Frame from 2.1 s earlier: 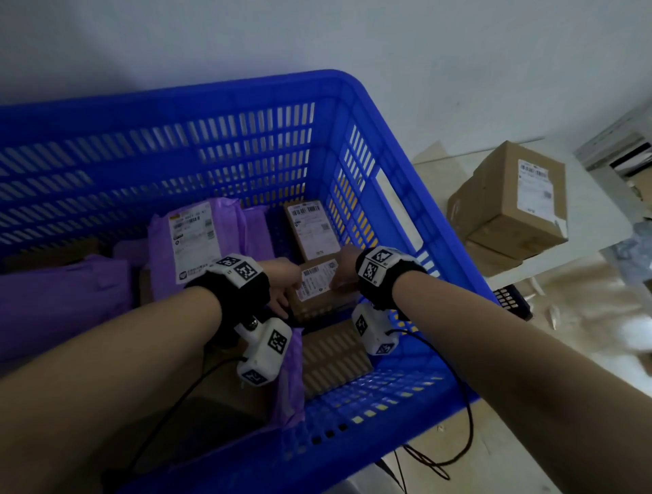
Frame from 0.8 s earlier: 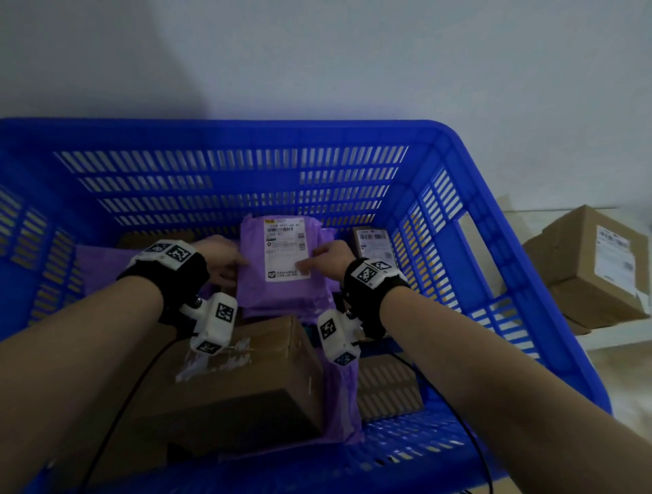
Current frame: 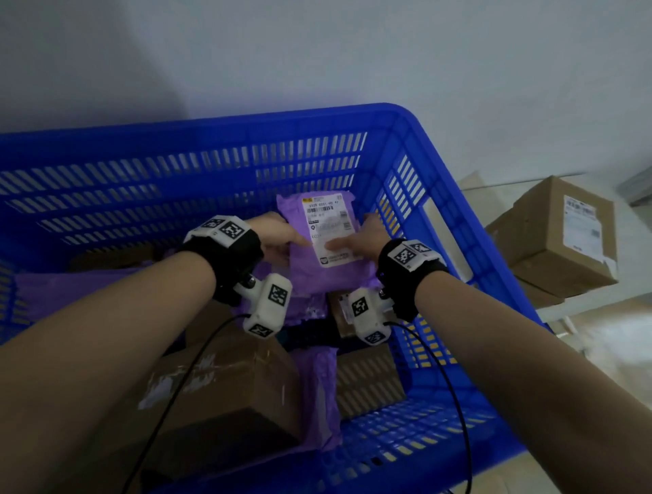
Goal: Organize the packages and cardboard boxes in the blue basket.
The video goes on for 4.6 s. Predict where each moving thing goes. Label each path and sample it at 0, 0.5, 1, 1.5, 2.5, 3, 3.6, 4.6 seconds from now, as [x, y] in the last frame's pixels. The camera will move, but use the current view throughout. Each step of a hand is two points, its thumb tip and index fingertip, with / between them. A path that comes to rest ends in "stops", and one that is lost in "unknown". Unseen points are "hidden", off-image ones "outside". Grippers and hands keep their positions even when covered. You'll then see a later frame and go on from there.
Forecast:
purple mailer with white label: [326, 239] [334, 254] [337, 238] [337, 238] hidden hidden hidden hidden
purple mailer with label marked 20: hidden [280, 275] [277, 268] [252, 264] [336, 253] [318, 307] stops
large taped cardboard box: [209, 402] [209, 402] [209, 402] [209, 402] [209, 402] [209, 402] [211, 395] [199, 262]
left hand: [308, 247]/[308, 241] [286, 239]/[292, 236] [265, 260]/[257, 264] [227, 246]/[226, 244] [302, 263]/[310, 259] [251, 251]/[256, 245] [164, 352]/[161, 350] [94, 212]/[115, 243]
right hand: [322, 245]/[357, 224] [350, 249]/[367, 220] [289, 275]/[294, 246] [281, 275]/[292, 250] [339, 260]/[355, 227] [295, 253]/[304, 235] [227, 436]/[222, 348] [247, 226]/[250, 248]

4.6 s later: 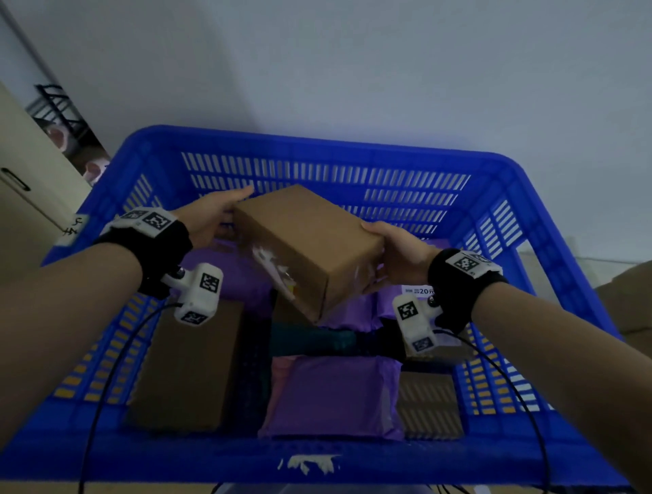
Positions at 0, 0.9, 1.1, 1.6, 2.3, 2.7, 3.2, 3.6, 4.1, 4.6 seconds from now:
large taped cardboard box: [309, 250] [319, 236] [321, 243] [329, 262] [342, 255] stops
purple plastic mailer: [334, 397] [334, 397] [334, 397] [334, 397] [334, 397] [326, 394] [335, 285] [363, 245] [381, 233] [470, 212]
left hand: [258, 192]/[260, 218] [262, 190]/[267, 225] [295, 228]/[280, 230] [295, 267]/[284, 259] [296, 336]/[282, 337] [288, 309]/[276, 331] [304, 275]/[300, 278] [343, 238]/[344, 227] [388, 202]/[389, 194] [418, 209]/[415, 208]
right hand: [359, 227]/[350, 249] [363, 243]/[370, 229] [360, 251]/[363, 259] [363, 274]/[373, 280] [401, 398]/[367, 367] [378, 390]/[367, 388] [372, 260]/[373, 262] [421, 195]/[416, 187] [425, 221]/[424, 204] [502, 226]/[512, 210]

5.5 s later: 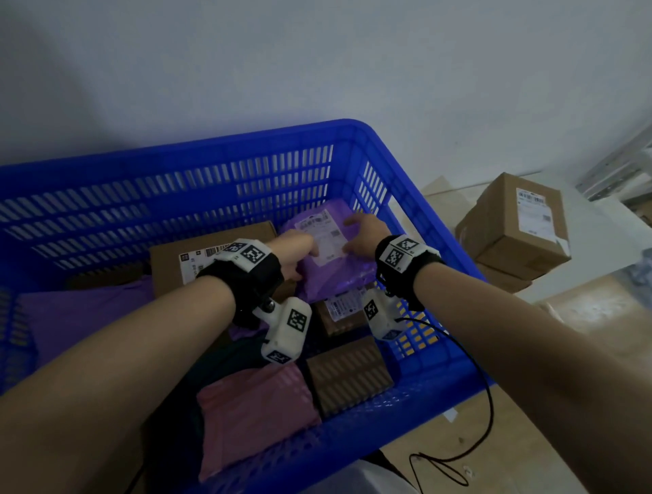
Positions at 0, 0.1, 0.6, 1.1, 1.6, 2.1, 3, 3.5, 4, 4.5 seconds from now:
purple plastic mailer: [331, 247] [326, 252] [319, 255] stops
small brown cardboard box: [348, 374] [348, 374] [348, 374] [348, 374] [335, 361] [320, 348] [273, 280] [261, 260] [284, 236] [289, 287]
left hand: [314, 257]/[310, 246] [316, 256]/[308, 243] [306, 308]/[307, 315] [311, 361]/[311, 371] [301, 343]/[306, 359] [276, 328]/[280, 348] [243, 268]/[251, 280] [227, 246]/[244, 252] [261, 243]/[252, 227] [275, 277]/[281, 266]
right hand: [346, 247]/[347, 222] [346, 251]/[344, 227] [347, 303]/[351, 309] [366, 336]/[373, 336] [355, 326]/[363, 328] [337, 289]/[343, 300] [336, 229]/[317, 222] [334, 226]/[316, 211] [340, 186]/[330, 190] [344, 247]/[321, 205]

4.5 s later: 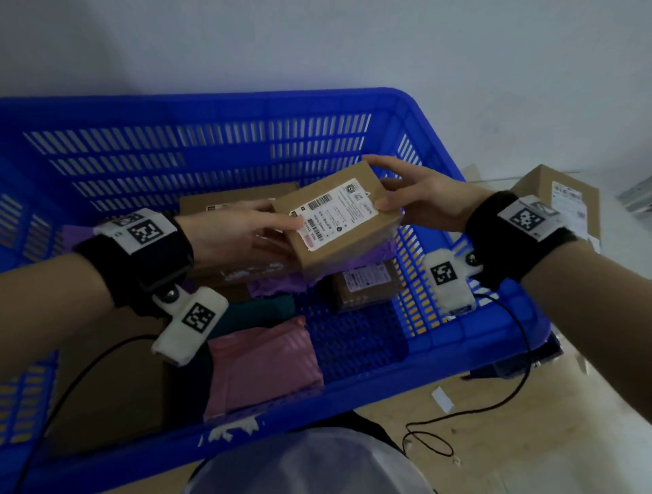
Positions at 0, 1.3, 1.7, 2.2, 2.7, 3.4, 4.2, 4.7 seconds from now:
small brown cardboard box: [337, 215] [369, 332] [379, 331] [384, 335] stops
pink plastic mailer: [263, 367] [263, 367] [263, 367] [263, 367] [260, 359] [261, 343] [206, 184] [227, 179]
left hand: [307, 228]/[311, 223] [350, 336]/[348, 335] [334, 317]/[337, 308] [244, 327]/[245, 332] [219, 354]/[210, 363] [222, 333]/[222, 334] [145, 174]/[133, 222] [175, 169]/[188, 206]
right hand: [376, 210]/[356, 168] [365, 316]/[348, 301] [365, 314]/[355, 301] [307, 342]/[301, 324] [303, 346]/[298, 336] [315, 328]/[297, 320] [297, 193]/[281, 169] [292, 176]/[288, 163]

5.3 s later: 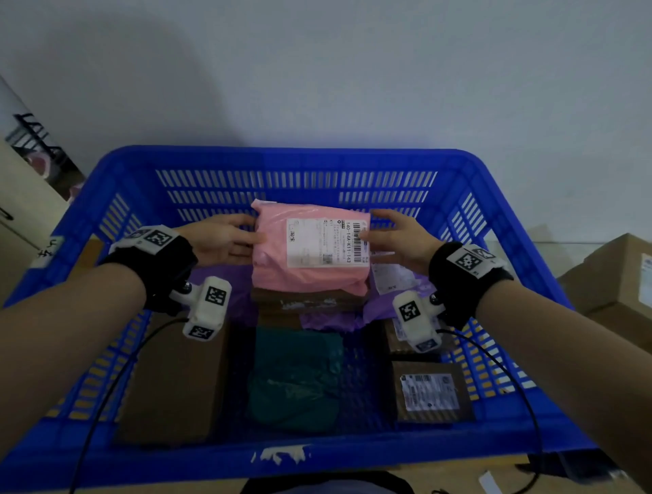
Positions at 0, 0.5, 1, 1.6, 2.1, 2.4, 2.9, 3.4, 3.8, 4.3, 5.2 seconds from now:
pink plastic mailer: [312, 249] [329, 259] [349, 250] [373, 230] [401, 243] [414, 241] [418, 252] [389, 275] stops
teal plastic mailer: [296, 379] [296, 379] [296, 379] [296, 379] [296, 379] [296, 379] [296, 379] [296, 379] [296, 379] [287, 381] [272, 286]
left hand: [267, 239]/[269, 232] [300, 209]/[290, 203] [323, 237]/[328, 221] [333, 230]/[332, 219] [357, 241]/[362, 239] [379, 229]/[384, 236] [381, 229]/[376, 233] [320, 284]/[325, 298] [273, 338]/[265, 342] [266, 342]/[261, 338] [256, 297]/[248, 304]
right hand: [361, 236]/[365, 217] [368, 235]/[357, 203] [375, 211]/[359, 182] [403, 239]/[404, 213] [422, 253]/[423, 231] [431, 251]/[428, 236] [432, 248]/[431, 238] [341, 305]/[326, 288] [335, 359]/[325, 342] [323, 352]/[316, 319] [325, 249]/[314, 237]

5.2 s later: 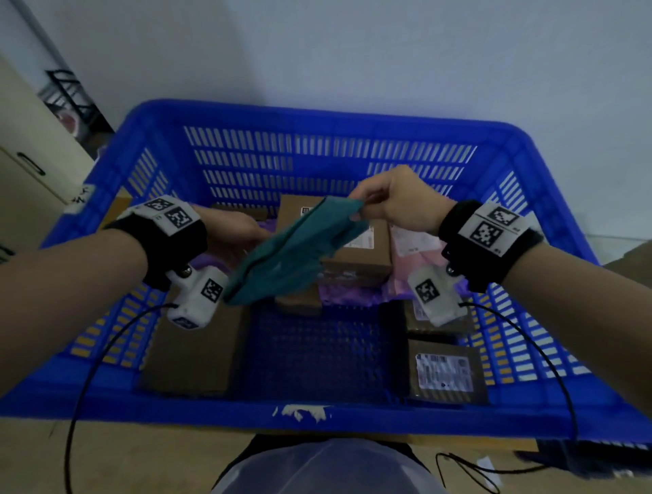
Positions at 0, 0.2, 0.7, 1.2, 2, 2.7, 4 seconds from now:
teal plastic mailer: [295, 252] [308, 216] [340, 215] [340, 234] [339, 342] [338, 352] [339, 356]
left hand: [280, 261]/[270, 268] [290, 230]/[292, 254] [291, 205]/[298, 203] [285, 209]/[295, 203] [284, 318]/[291, 318] [289, 341]/[289, 345] [313, 342]/[331, 317]
right hand: [353, 218]/[342, 205] [372, 189]/[362, 171] [396, 193]/[394, 170] [395, 232]/[388, 201] [394, 342]/[373, 325] [371, 342]/[379, 332] [362, 344]/[323, 325]

